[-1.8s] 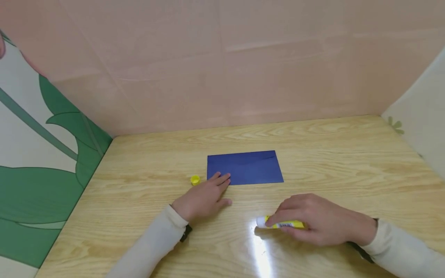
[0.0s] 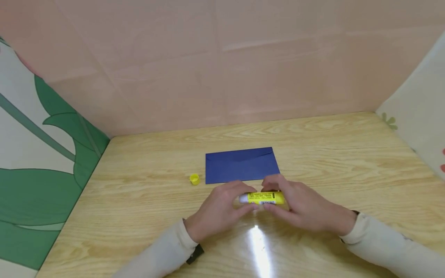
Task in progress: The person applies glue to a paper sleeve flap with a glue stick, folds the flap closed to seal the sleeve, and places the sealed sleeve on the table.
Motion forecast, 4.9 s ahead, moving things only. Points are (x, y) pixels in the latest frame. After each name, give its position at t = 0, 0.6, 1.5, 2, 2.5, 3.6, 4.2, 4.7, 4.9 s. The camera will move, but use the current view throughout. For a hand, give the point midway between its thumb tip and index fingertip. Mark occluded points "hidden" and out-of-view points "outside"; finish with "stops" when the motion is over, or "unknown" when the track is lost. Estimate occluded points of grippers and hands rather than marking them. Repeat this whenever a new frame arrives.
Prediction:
yellow glue stick: (264, 198) (256, 194) stops
left hand: (267, 201) (259, 198) (257, 199) (257, 199) (257, 199) (259, 201) (257, 199) stops
right hand: (272, 197) (273, 197) (278, 197) (276, 198) (276, 200) (281, 202) (278, 198) (276, 192) (279, 194)

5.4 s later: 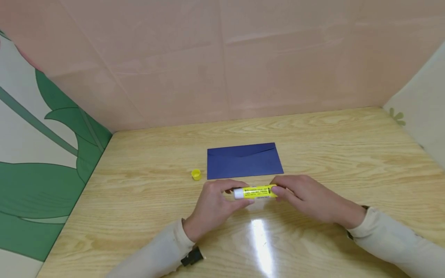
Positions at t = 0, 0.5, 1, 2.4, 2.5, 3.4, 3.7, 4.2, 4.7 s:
right hand: (281, 193) (279, 193) (281, 196) (283, 194) (282, 194) (281, 195) (283, 195) (274, 202) (276, 196)

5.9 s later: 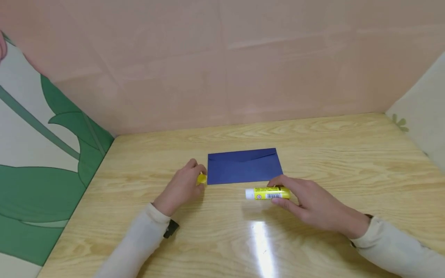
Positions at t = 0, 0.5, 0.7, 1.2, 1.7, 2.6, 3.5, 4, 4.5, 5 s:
small yellow glue cap: (202, 179) (219, 182) (230, 191) (239, 194) (240, 195) (242, 194) (244, 195) stops
left hand: (213, 182) (229, 187) (236, 187) (250, 194) (252, 196) (254, 196) (256, 197) (258, 198) stops

